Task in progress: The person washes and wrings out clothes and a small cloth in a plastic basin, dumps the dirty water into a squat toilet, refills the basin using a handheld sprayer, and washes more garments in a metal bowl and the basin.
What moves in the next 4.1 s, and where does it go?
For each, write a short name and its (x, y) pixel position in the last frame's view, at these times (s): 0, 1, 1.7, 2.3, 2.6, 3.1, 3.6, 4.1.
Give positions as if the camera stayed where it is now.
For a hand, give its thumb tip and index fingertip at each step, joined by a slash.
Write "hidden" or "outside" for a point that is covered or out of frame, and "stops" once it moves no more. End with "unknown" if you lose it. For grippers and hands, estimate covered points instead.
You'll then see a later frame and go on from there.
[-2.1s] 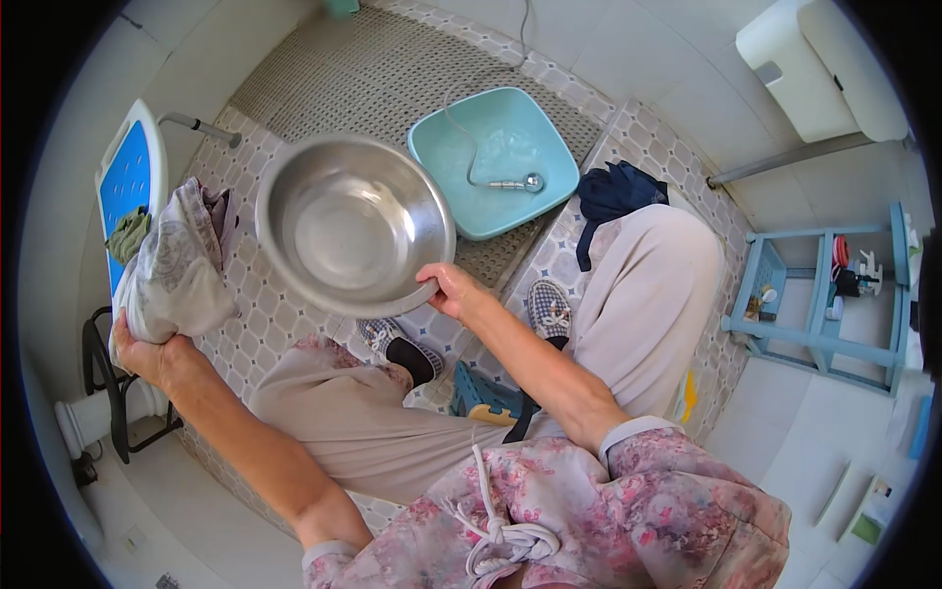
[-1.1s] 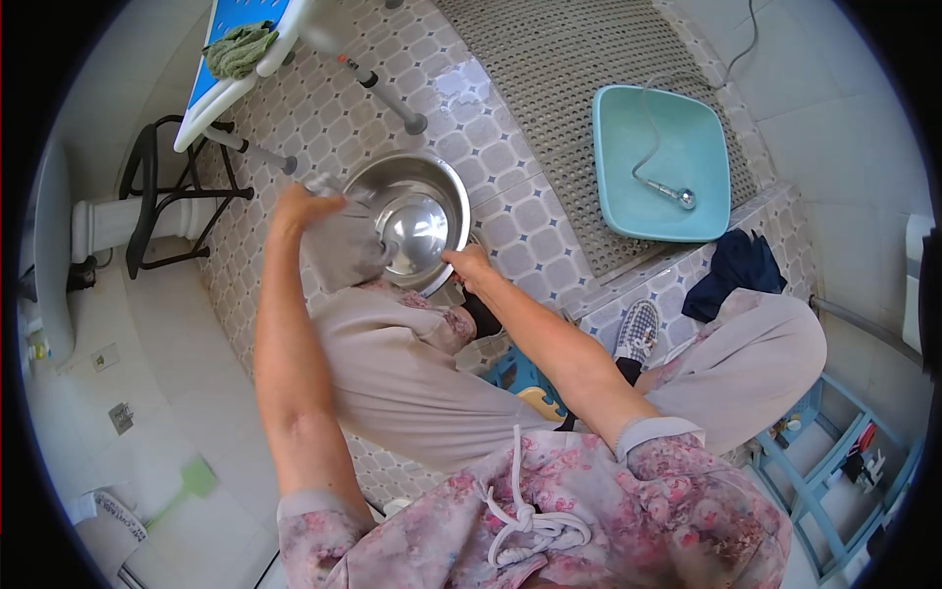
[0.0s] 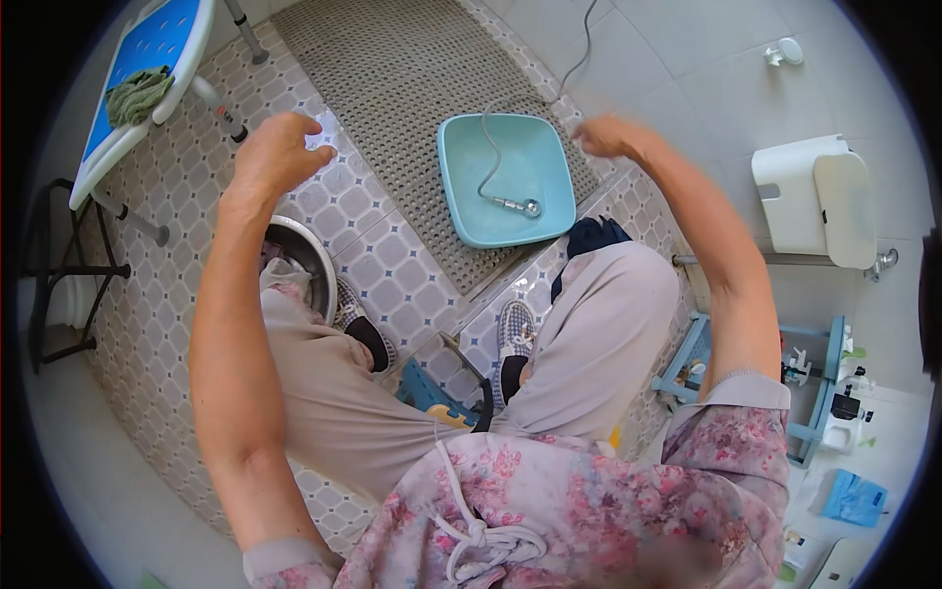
turquoise plastic basin: (506, 180) (506, 180) (492, 197) (484, 201) (477, 204) stops
teal and yellow folding stool: (437, 398) (437, 398) (437, 398) (437, 398) (437, 398) (446, 420) (424, 425) (429, 421)
left hand: (327, 154)/(315, 130) (467, 254)/(470, 238) (497, 255)/(507, 232) (487, 245)/(500, 236) (485, 300)/(504, 298) (441, 399)/(421, 408) (419, 410)/(403, 415) (423, 379)/(400, 370)
right hand: (587, 144)/(577, 139) (564, 306)/(587, 270) (556, 307)/(578, 272) (555, 305)/(577, 272) (574, 360)/(580, 338) (497, 479)/(493, 469) (469, 468)/(466, 462) (487, 465)/(484, 463)

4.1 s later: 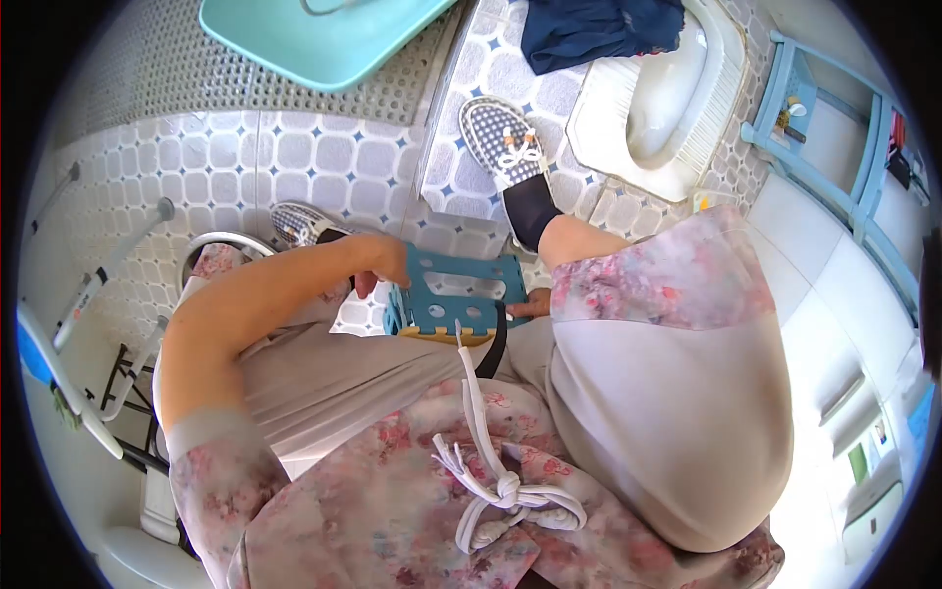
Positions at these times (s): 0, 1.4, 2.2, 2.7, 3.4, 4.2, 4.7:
turquoise plastic basin: (324, 27) outside (326, 25) (333, 25) (334, 27) (333, 28) (324, 35)
navy garment with red print: (601, 29) (601, 29) (601, 29) outside outside outside outside
chrome handheld sprayer: outside outside (379, 55) (393, 54) (358, 88) (343, 97) hidden
left hand: (409, 282)/(381, 286) (355, 104)/(364, 91) (348, 89)/(346, 60) (371, 88)/(365, 70) (353, 113)/(334, 120) (334, 124)/(321, 133) (336, 120)/(323, 126)

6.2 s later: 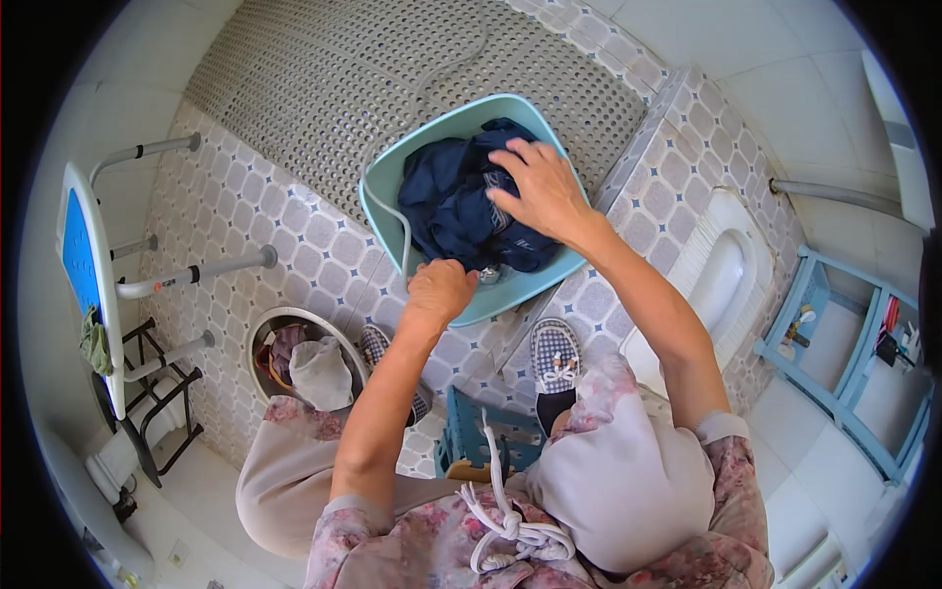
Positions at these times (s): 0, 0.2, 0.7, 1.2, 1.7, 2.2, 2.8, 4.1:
navy garment with red print: (474, 203) (476, 202) (487, 205) (502, 228) (491, 223) (491, 209) (493, 215) (469, 166)
left hand: (477, 277)/(450, 281) (478, 254)/(449, 243) (456, 174)/(422, 177) (519, 249)/(500, 220) (496, 254)/(474, 203) (465, 184)/(438, 183) (498, 237)/(465, 202) (464, 199)/(438, 177)
right hand: (495, 197)/(496, 156) (463, 202)/(463, 158) (475, 161)/(477, 147) (495, 172)/(484, 150) (483, 218)/(485, 200) (465, 152)/(474, 148) (473, 208)/(486, 197) (539, 140)/(514, 140)

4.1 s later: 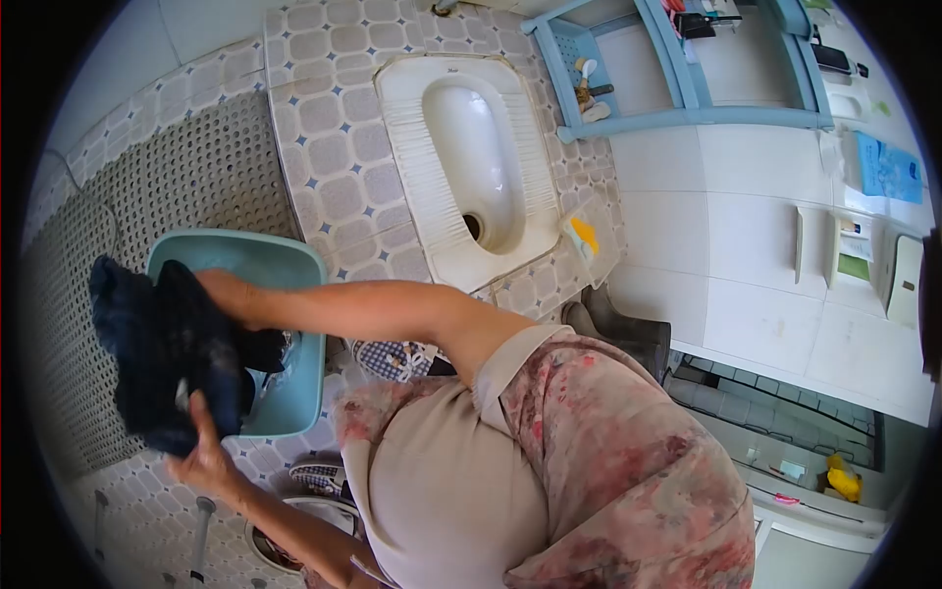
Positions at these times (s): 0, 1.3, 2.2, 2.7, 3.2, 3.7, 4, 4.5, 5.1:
navy garment with red print: (177, 353) (241, 344) (234, 365) (244, 342) (239, 335) (235, 359) (245, 350) (245, 338) (187, 363)
left hand: (191, 393)/(170, 398) (218, 321)/(191, 320) (276, 382)/(257, 368) (261, 356)/(211, 331) (224, 347)/(198, 331) (280, 372)/(200, 353) (264, 355)/(218, 342) (226, 340)/(205, 352) (178, 398)/(189, 394)
right hand: (177, 281)/(174, 295) (226, 360)/(223, 350) (229, 344)/(202, 321) (224, 341)/(219, 327) (192, 302)/(192, 292) (251, 371)/(233, 360) (223, 354)/(222, 339) (177, 298)/(195, 295) (156, 254)/(154, 269)

